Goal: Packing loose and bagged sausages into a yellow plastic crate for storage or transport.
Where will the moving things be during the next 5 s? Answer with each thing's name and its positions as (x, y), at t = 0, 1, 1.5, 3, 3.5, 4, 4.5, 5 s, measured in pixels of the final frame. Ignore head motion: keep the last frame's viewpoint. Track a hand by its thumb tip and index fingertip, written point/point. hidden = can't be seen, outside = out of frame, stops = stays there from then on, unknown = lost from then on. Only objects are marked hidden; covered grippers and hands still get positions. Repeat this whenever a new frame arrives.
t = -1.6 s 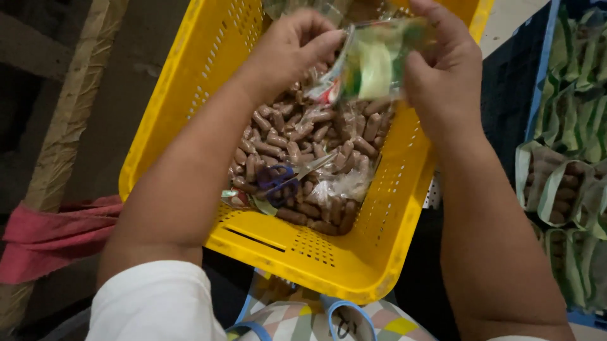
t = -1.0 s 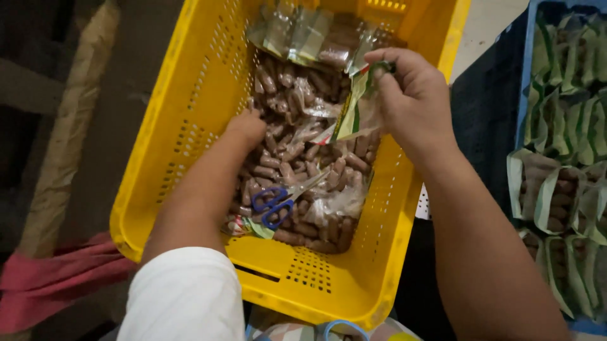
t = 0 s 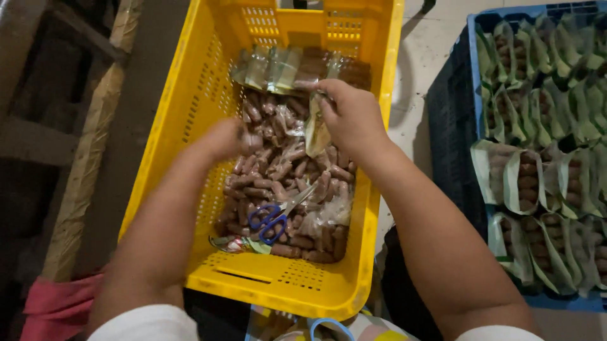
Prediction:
green and clear printed pouch: (317, 123) (285, 93) (281, 103) (280, 97) (303, 99) (312, 106) (296, 95) (298, 96)
handful of brown sausages: (247, 142) (274, 116) (279, 109) (273, 118) (312, 117) (314, 116) (305, 121) (307, 125)
handful of brown sausages: hidden hidden hidden hidden hidden hidden (249, 165) (219, 88)
left hand: (256, 157)/(247, 146) (289, 125)/(285, 113) (286, 131)/(277, 141) (231, 120)/(229, 108) (293, 102)/(288, 112) (233, 108)/(239, 107) (254, 181)/(263, 171) (232, 106)/(228, 92)
right hand: (322, 103)/(315, 88) (333, 73)/(341, 40) (299, 114)/(299, 112) (303, 104)/(291, 92) (314, 93)/(303, 89) (327, 93)/(318, 88) (340, 72)/(300, 81) (333, 75)/(298, 88)

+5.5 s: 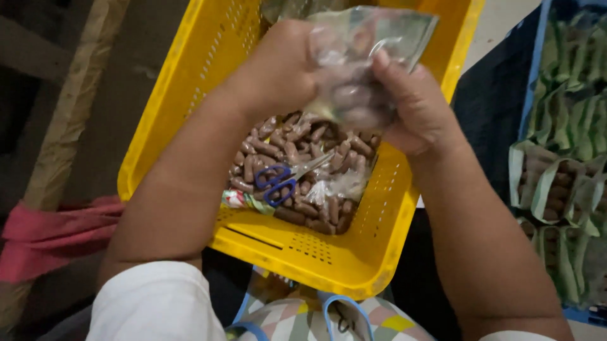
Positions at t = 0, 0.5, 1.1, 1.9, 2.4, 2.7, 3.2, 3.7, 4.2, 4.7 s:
green and clear printed pouch: (365, 66) (398, 56) (396, 40) (359, 60) (401, 45) (406, 43) (396, 39) (384, 39) (395, 32) (392, 45)
handful of brown sausages: (360, 106) (391, 87) (383, 81) (358, 99) (385, 84) (398, 76) (388, 78) (376, 84) (386, 76) (389, 92)
handful of brown sausages: (337, 68) (402, 56) (407, 45) (362, 67) (401, 51) (420, 41) (410, 46) (396, 52) (411, 44) (409, 57)
handful of brown sausages: hidden hidden (281, 118) (334, 31) (399, 13) (439, 18) (429, 20) (414, 28) (432, 18) (429, 25)
handful of brown sausages: hidden hidden hidden hidden hidden hidden hidden (257, 116) (269, 65) (284, 43)
left hand: (347, 79)/(340, 83) (312, 44)/(307, 19) (283, 127)/(281, 123) (340, 25)/(324, 28) (392, 7)/(393, 6) (306, 23)/(315, 15) (259, 121)/(254, 117) (257, 129)/(262, 114) (271, 76)/(244, 57) (278, 58)/(280, 37)
right hand: (373, 59)/(360, 63) (464, 19)/(428, 33) (473, 20)/(411, 24) (381, 49)/(355, 51) (448, 30)/(397, 11) (482, 18)/(417, 7) (496, 11)/(425, 22) (483, 16)/(392, 8) (488, 9)/(437, 50) (483, 6)/(426, 38)

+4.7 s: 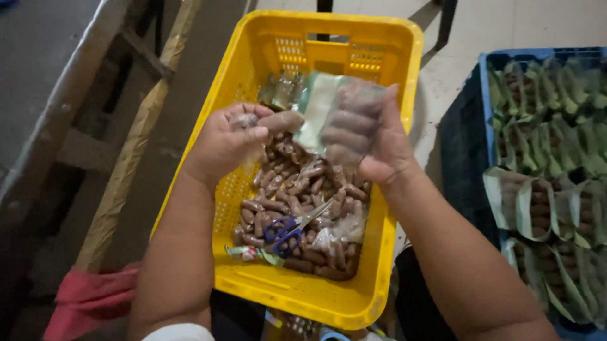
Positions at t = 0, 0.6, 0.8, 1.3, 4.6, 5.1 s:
green and clear printed pouch: (340, 116) (340, 138) (351, 150) (384, 191) (357, 184) (416, 162)
handful of brown sausages: (270, 122) (310, 125) (311, 128) (329, 137) hidden hidden
left hand: (266, 133)/(267, 118) (312, 137)/(308, 131) (318, 149)/(312, 133) (334, 167)/(325, 164) unknown
right hand: (391, 86)/(361, 108) (330, 137)/(315, 114) (330, 140)/(318, 117) (339, 138)/(331, 132) (350, 142)/(349, 135) (411, 111)/(396, 101)

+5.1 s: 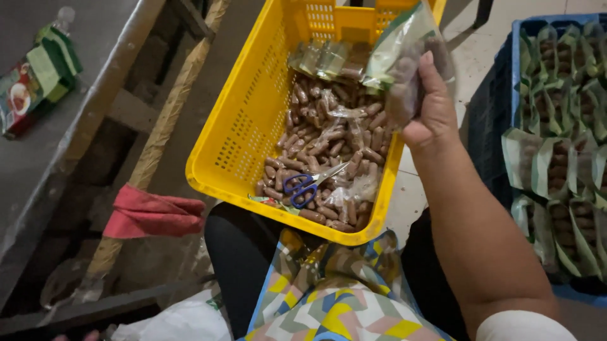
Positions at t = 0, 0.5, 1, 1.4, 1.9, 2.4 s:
green and clear printed pouch: (408, 64) (386, 87) outside (301, 26) (311, 41) (309, 56)
left hand: (92, 312)/(106, 315) (269, 156)/(266, 134) (364, 22)/(360, 28) (295, 42)/(292, 48) (302, 62)/(301, 57) (318, 162)/(311, 157)
right hand: (425, 56)/(413, 52) (409, 63)/(382, 70) (464, 28)/(429, 37) (508, 19)/(499, 24) (482, 21)/(476, 22) (467, 25)/(460, 36)

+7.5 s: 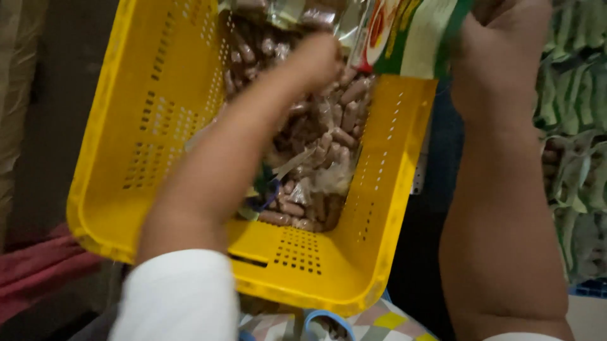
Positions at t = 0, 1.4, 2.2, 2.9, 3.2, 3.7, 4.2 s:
green and clear printed pouch: hidden (330, 50) (342, 58) (346, 89) (342, 74) (351, 77) (391, 48)
handful of brown sausages: (336, 64) (325, 79) (336, 72) (336, 89) (347, 74) (383, 80) (394, 49)
left hand: (342, 66)/(340, 73) (313, 88)/(322, 83) (336, 63)/(338, 41) (319, 101)/(309, 111) (332, 88)/(306, 102) (249, 54)/(241, 59) (281, 128)/(282, 128)

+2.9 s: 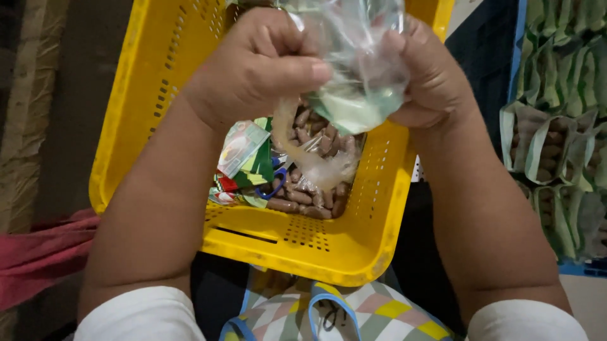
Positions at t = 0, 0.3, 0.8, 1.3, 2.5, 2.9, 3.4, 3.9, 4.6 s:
green and clear printed pouch: (356, 62) (351, 49) (360, 51) (396, 26) (417, 19) (408, 6) outside (360, 12) outside
handful of brown sausages: (346, 62) (355, 50) (390, 52) (399, 26) (435, 30) (429, 25) (407, 38) (365, 67) (408, 40)
handful of brown sausages: hidden hidden hidden hidden hidden (299, 115) outside (351, 31) (425, 1)
left hand: (331, 73)/(320, 85) (341, 65)/(317, 77) (264, 32)/(256, 37) (289, 118)/(290, 119) (320, 147)/(323, 144) (305, 112)/(302, 108) (296, 1)/outside (326, 17)/(310, 20) (289, 9)/(301, 5)
right hand: (390, 43)/(364, 44) (376, 53)/(348, 39) (404, 29)/(369, 20) (427, 12)/(402, 1) outside outside outside outside outside

